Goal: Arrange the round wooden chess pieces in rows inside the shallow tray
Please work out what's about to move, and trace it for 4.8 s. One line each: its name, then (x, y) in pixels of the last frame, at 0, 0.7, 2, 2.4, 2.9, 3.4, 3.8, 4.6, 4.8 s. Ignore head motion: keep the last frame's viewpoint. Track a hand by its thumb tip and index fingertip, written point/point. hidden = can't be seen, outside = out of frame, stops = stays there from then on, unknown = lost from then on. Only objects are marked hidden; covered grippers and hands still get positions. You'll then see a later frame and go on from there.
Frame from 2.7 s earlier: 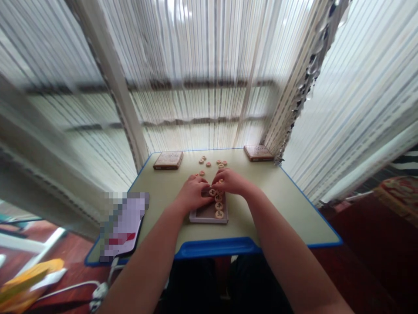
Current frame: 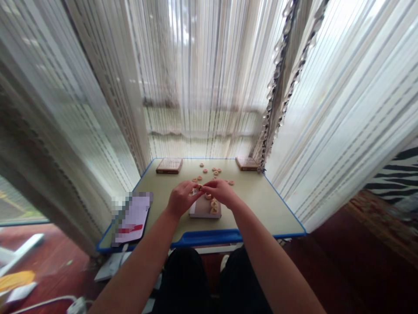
round wooden chess piece: (199, 188) (202, 192) (209, 201) stops
left hand: (202, 193)/(199, 189) (202, 196)/(203, 192) (209, 203)/(208, 202) (209, 203)/(209, 203) (207, 198)/(208, 198) (194, 176)/(195, 174) (192, 170)/(193, 175) (200, 175)/(200, 179) (200, 176)/(200, 180)
right hand: (204, 188)/(202, 189) (221, 188)/(218, 193) (229, 187)/(227, 194) (228, 187)/(226, 193) (228, 187)/(226, 193) (219, 177)/(218, 177) (219, 176)/(217, 174) (216, 178)/(214, 178) (217, 177)/(218, 174)

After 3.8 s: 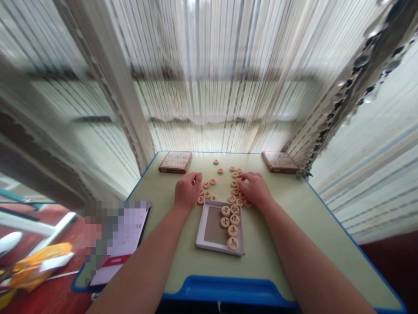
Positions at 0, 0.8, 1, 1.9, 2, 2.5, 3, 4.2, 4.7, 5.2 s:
round wooden chess piece: hidden (234, 184) (238, 181) (224, 204) (226, 211) (229, 214) (225, 215) (226, 218) (223, 222) (224, 224)
left hand: (201, 175)/(202, 180) (212, 185)/(212, 189) (212, 186)/(212, 190) (224, 202)/(228, 196) (228, 207)/(230, 204) (227, 222)/(235, 209) (226, 212)/(228, 206) (224, 208)/(224, 197) (216, 224)/(224, 200) (222, 231)/(223, 199)
right hand: (238, 182)/(236, 178) (234, 184)/(231, 184) (236, 183)/(236, 178) (226, 209)/(227, 201) (228, 213)/(231, 206) (230, 219)/(231, 207) (226, 221)/(230, 208) (227, 217)/(228, 211) (225, 225)/(226, 219) (236, 210)/(233, 205)

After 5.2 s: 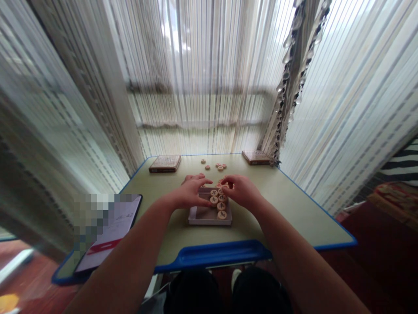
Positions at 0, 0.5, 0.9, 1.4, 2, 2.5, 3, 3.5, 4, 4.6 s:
left hand: (212, 205)/(212, 183) (212, 208)/(214, 184) (212, 205)/(214, 188) (207, 198)/(209, 191) (207, 198)/(214, 196) (209, 197)/(214, 197) (209, 199)/(213, 199) (211, 205)/(212, 201) (213, 204)/(212, 201) (214, 203)/(213, 201)
right hand: (223, 187)/(221, 185) (226, 190)/(219, 190) (228, 188)/(219, 187) (228, 188)/(220, 187) (228, 188)/(222, 188) (221, 191)/(216, 191) (218, 193)/(217, 191) (218, 192)/(218, 191) (219, 188)/(219, 188) (223, 181)/(221, 176)

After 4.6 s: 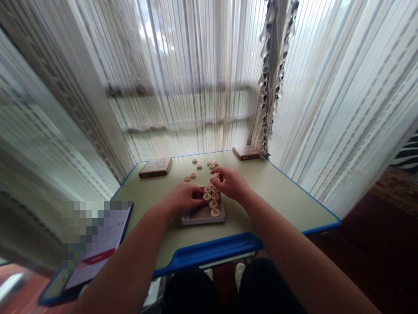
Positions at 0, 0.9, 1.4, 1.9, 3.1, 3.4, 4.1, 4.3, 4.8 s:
left hand: (206, 202)/(206, 200) (199, 198)/(203, 194) (196, 192)/(202, 191) (202, 194)/(202, 195) (208, 208)/(198, 213) (210, 207)/(199, 212) (209, 206)/(201, 211) stops
right hand: (213, 180)/(211, 175) (215, 186)/(212, 185) (214, 190)/(210, 190) (215, 196)/(211, 194) (219, 187)/(211, 191) (218, 188)/(210, 191) stops

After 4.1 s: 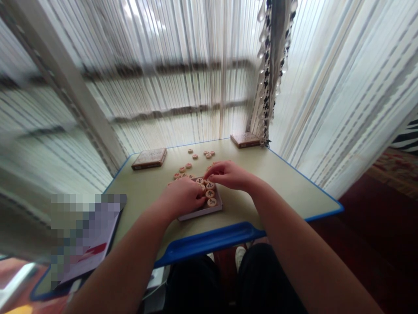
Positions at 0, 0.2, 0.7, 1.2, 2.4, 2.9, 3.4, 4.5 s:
round wooden chess piece: (208, 156) (208, 156) (208, 156) (208, 156) (203, 154) (206, 184) (200, 199) (189, 195)
left hand: (204, 197)/(197, 202) (205, 197)/(197, 201) (207, 196)/(199, 201) (189, 167)/(186, 175) (178, 160)/(179, 160) (184, 185)/(185, 180) (198, 208)/(195, 194) (191, 202)/(192, 195)
right hand: (211, 178)/(205, 180) (211, 178)/(205, 180) (210, 179)/(205, 182) (220, 163)/(218, 157) (203, 158)/(203, 157) (212, 188)/(212, 181) (206, 199)/(207, 193) (216, 185)/(216, 191)

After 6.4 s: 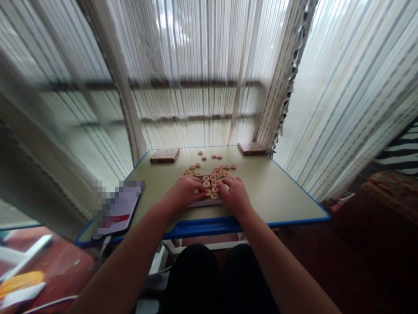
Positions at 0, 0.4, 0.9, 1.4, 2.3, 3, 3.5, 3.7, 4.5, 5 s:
round wooden chess piece: (200, 153) (200, 153) (200, 153) (201, 151) (204, 173) (211, 186) (210, 183) stops
left hand: (208, 195)/(208, 194) (200, 185)/(200, 185) (189, 157)/(189, 155) (184, 157)/(185, 161) (203, 175)/(210, 169) (209, 193)/(212, 185) (207, 190)/(210, 184) (206, 193)/(207, 183) (207, 196)/(208, 193) (207, 195)/(206, 190)
right hand: (219, 181)/(217, 187) (219, 179)/(217, 188) (214, 162)/(211, 166) (199, 150)/(201, 150) (205, 172)/(206, 170) (214, 191)/(213, 183) (214, 186)/(213, 180) (222, 184)/(219, 180) (230, 185)/(226, 181) (230, 186)/(225, 182)

